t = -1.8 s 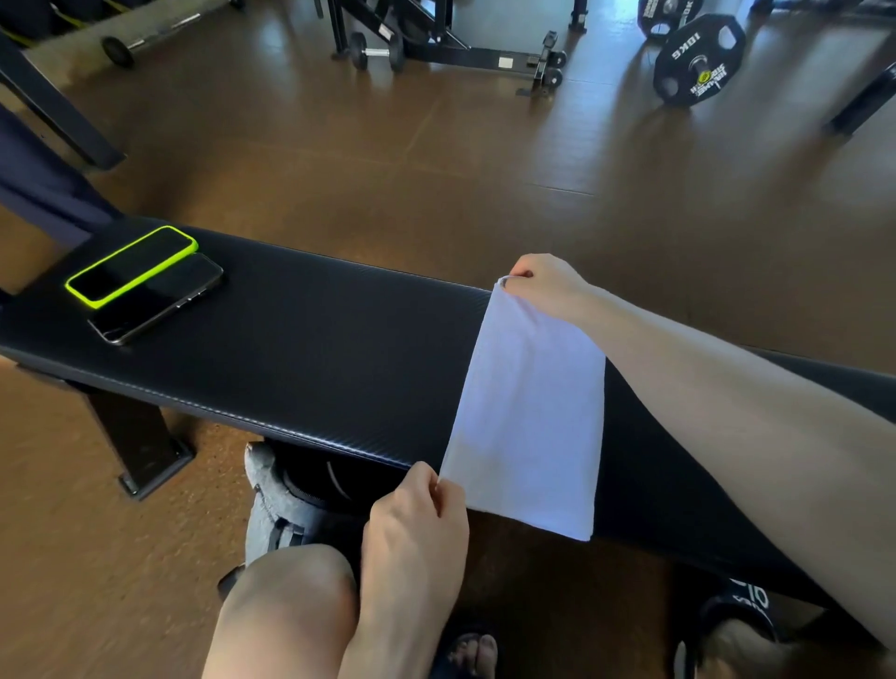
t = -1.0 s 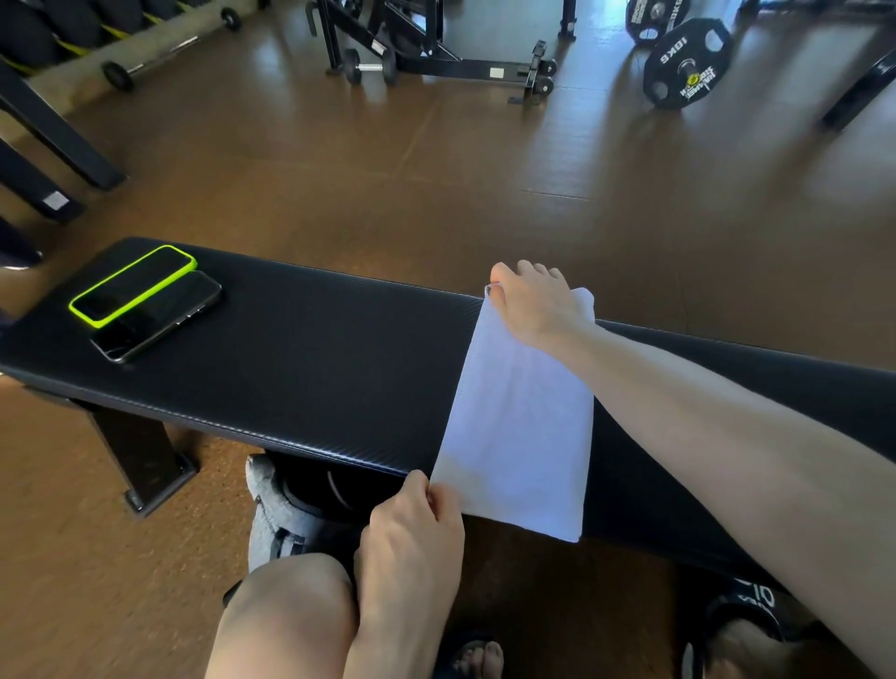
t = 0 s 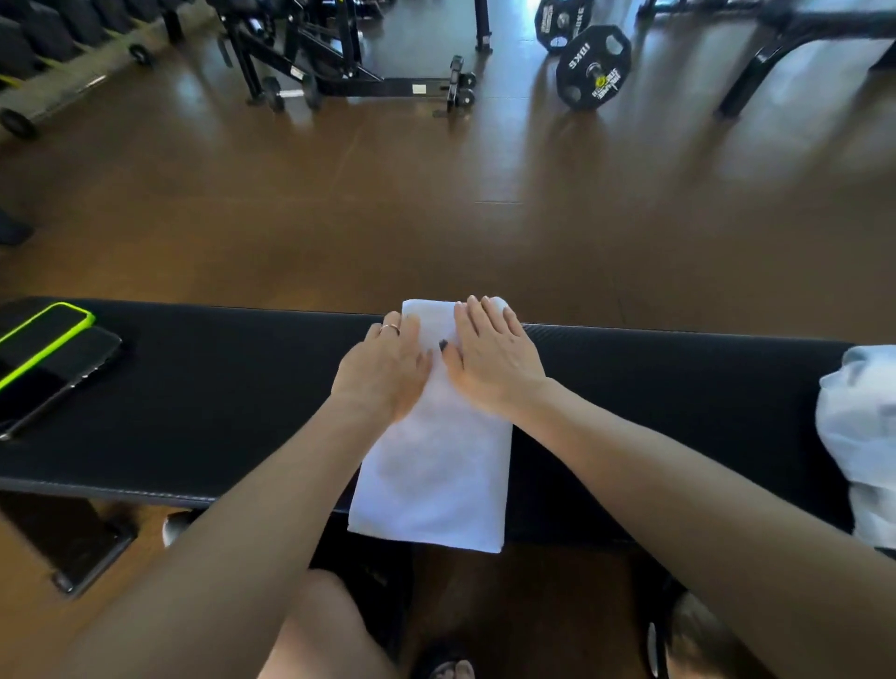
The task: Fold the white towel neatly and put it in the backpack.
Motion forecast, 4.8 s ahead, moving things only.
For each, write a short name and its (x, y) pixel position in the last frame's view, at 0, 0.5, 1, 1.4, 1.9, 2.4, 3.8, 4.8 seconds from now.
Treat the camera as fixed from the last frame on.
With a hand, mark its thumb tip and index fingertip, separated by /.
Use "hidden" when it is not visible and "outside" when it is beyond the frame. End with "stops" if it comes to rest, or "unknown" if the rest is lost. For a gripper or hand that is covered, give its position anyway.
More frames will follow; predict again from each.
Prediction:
white towel: (441, 423) (441, 423) (445, 419) (447, 414) (452, 409) (451, 396) (455, 390) (448, 363)
left hand: (419, 347)/(402, 325) (411, 347)/(406, 317) (388, 576)/(410, 503) (387, 525)/(400, 496) (408, 449)/(411, 444) (396, 407)/(391, 436) (414, 471)/(435, 429) (405, 365)/(385, 361)
right hand: (450, 340)/(464, 303) (472, 321)/(495, 289) (478, 594)/(445, 491) (487, 520)/(460, 489) (507, 446)/(506, 457) (503, 407)/(509, 419) (525, 455)/(505, 419) (511, 355)/(508, 343)

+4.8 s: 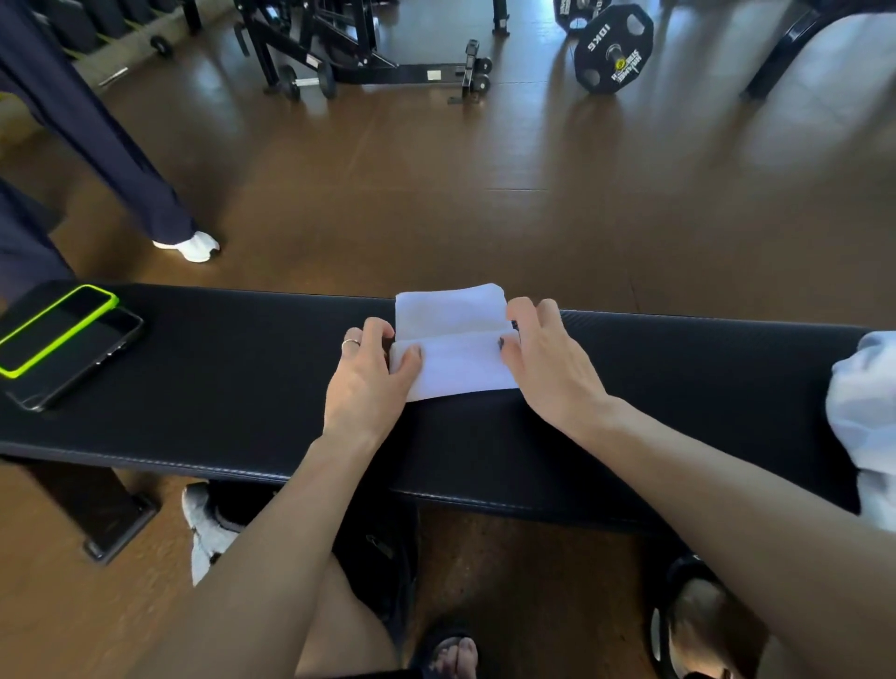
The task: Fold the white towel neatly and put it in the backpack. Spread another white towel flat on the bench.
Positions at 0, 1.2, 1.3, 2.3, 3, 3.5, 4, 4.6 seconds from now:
white towel: (452, 344) (447, 372) (448, 371) (446, 407) (414, 451) (331, 477) (181, 542) hidden
gray and black backpack: (336, 553) (336, 553) (336, 553) (336, 553) (336, 553) (336, 553) (321, 604) (304, 616)
left hand: (411, 346)/(392, 342) (397, 404)/(405, 380) (395, 402)/(405, 386) (397, 376)/(415, 365) (387, 437)/(394, 427) (232, 512)/(232, 467) (172, 632)/(206, 600) (209, 590)/(229, 573)
right hand: (515, 338)/(512, 326) (498, 410)/(488, 368) (493, 401)/(490, 371) (480, 378)/(502, 386) (414, 451)/(373, 373) (326, 475)/(354, 457) (212, 550)/(225, 534) (262, 545)/(266, 547)

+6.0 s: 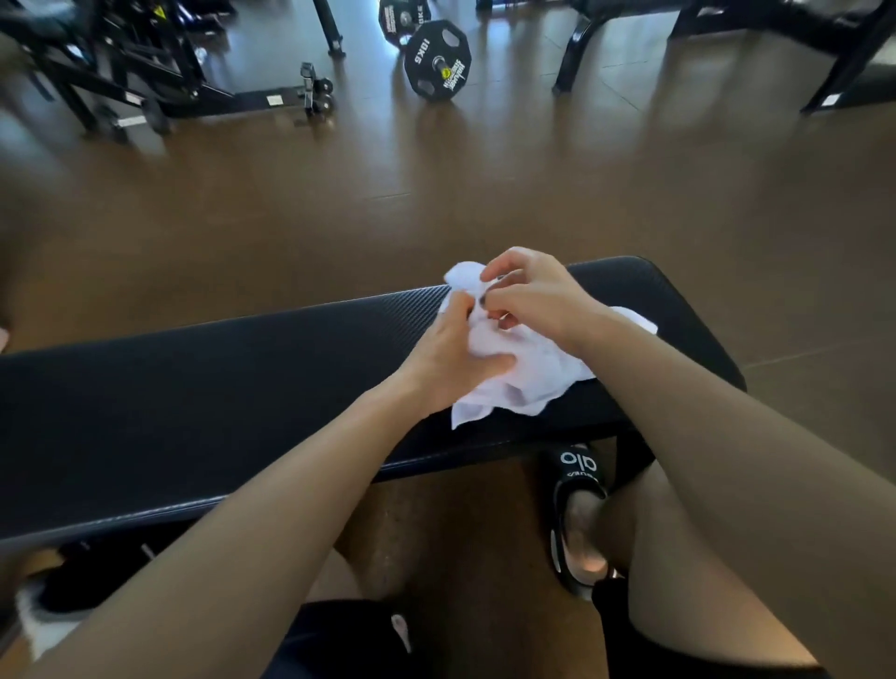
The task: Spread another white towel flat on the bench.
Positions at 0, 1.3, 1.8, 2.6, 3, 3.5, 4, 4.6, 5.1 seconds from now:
white towel: (525, 358) (433, 345) (406, 330) (258, 194) (382, 363) (411, 360) (411, 352) (417, 350) (390, 355)
left hand: (513, 355)/(485, 321) (368, 301)/(372, 289) (287, 269)/(299, 248) (188, 135)/(157, 139) (332, 461)/(322, 448) (254, 327)/(245, 329) (289, 374)/(273, 376) (236, 348)/(195, 331) (194, 415)/(180, 432)
right hand: (493, 305)/(484, 286) (446, 263)/(454, 277) (436, 268)/(463, 269) (517, 169)/(518, 158) (574, 370)/(569, 373) (346, 381)/(337, 351) (336, 378)/(327, 352) (339, 381)/(328, 354) (307, 424)/(309, 385)

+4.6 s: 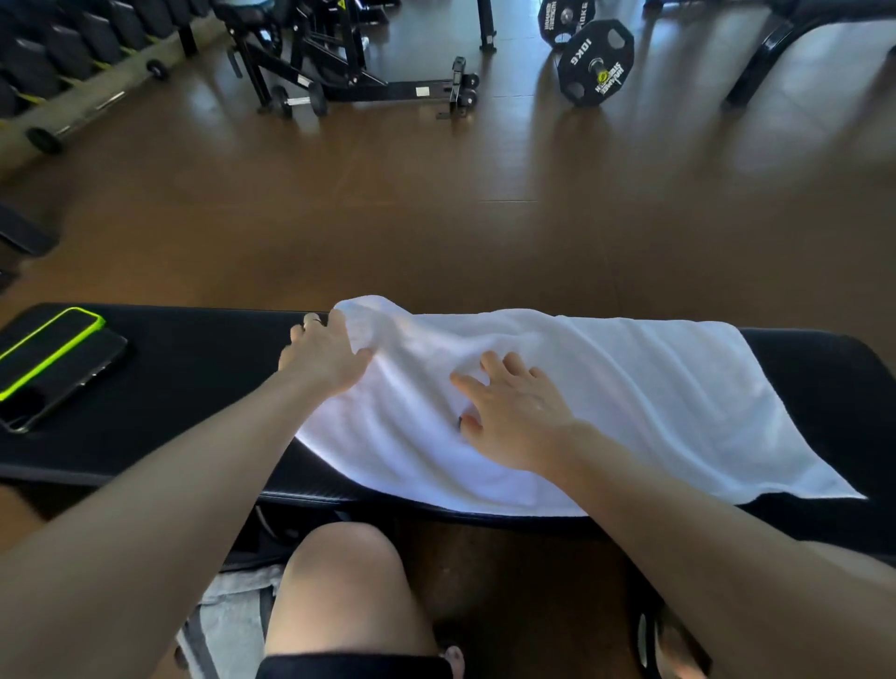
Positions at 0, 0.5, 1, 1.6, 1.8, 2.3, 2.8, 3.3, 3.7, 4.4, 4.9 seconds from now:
white towel: (567, 406) (549, 413) (538, 430) (510, 428) (526, 427) (543, 447) (564, 452) (553, 425) (547, 419) (540, 439) (541, 430)
left hand: (368, 347)/(334, 321) (325, 410)/(309, 421) (292, 425)/(278, 434) (578, 515)/(566, 456) (615, 534)/(609, 483) (602, 543)/(590, 536) (632, 438)/(627, 376) (641, 432)/(627, 361) (648, 445)/(630, 364) (670, 470)/(647, 372) (672, 475)/(647, 372)
right hand: (465, 409)/(456, 375) (435, 455)/(434, 405) (437, 457)/(433, 405) (644, 411)/(633, 387) (745, 496)/(724, 467) (811, 553)/(788, 534) (707, 375)/(704, 339) (679, 342)/(680, 311) (710, 347)/(725, 318) (736, 453)/(741, 399) (677, 350)/(675, 321)

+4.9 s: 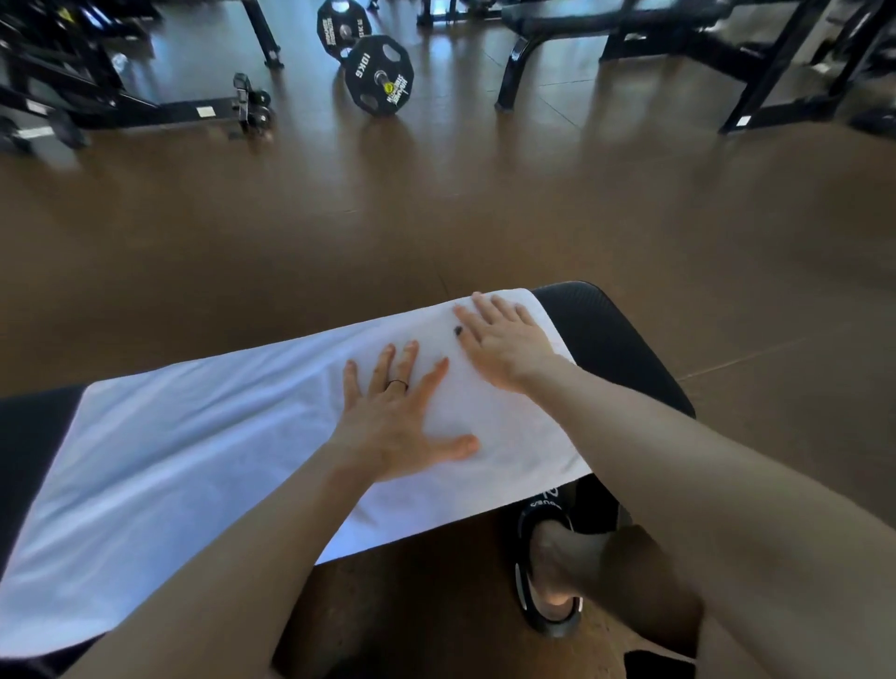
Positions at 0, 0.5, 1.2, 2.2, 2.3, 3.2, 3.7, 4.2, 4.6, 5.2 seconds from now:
left hand: (472, 438)/(441, 352) (464, 406)/(437, 346) (287, 347)/(287, 345) (322, 349)/(323, 323) (322, 350)/(324, 321) (322, 350)/(325, 321) (169, 356)/(160, 320) (149, 390)/(140, 349) (157, 404)/(159, 366) (204, 371)/(195, 329)
right hand: (463, 325)/(461, 300) (460, 303)/(463, 286) (366, 345)/(375, 318) (456, 300)/(463, 302) (435, 298)/(445, 303) (345, 329)/(351, 296) (281, 362)/(288, 324) (249, 377)/(253, 340) (234, 385)/(236, 342) (423, 314)/(431, 288)

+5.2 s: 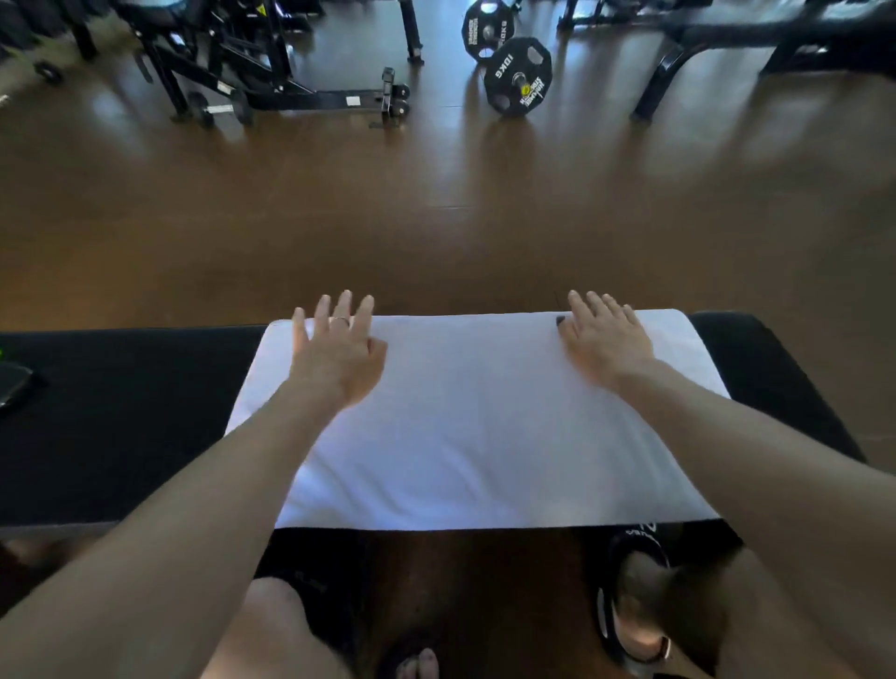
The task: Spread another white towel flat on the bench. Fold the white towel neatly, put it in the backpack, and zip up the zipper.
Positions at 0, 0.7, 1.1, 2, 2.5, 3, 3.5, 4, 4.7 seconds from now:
white towel: (479, 417) (479, 417) (497, 421) (454, 435) (357, 423) (352, 435) (340, 407) (314, 318) (373, 296)
left hand: (369, 334)/(364, 295) (574, 405)/(559, 346) (730, 505)/(732, 462) (434, 423)/(469, 448) (208, 506)/(189, 541) (223, 512)/(209, 519) (176, 482)/(182, 480) (106, 293)/(101, 284) (174, 206)/(172, 188)
right hand: (569, 318)/(576, 294) (631, 327)/(632, 304) (669, 317)/(668, 300) (567, 265)/(563, 250) (315, 275)/(303, 288) (285, 324)/(271, 325) (315, 254)/(316, 245) (441, 158)/(462, 138) (536, 152)/(529, 137)

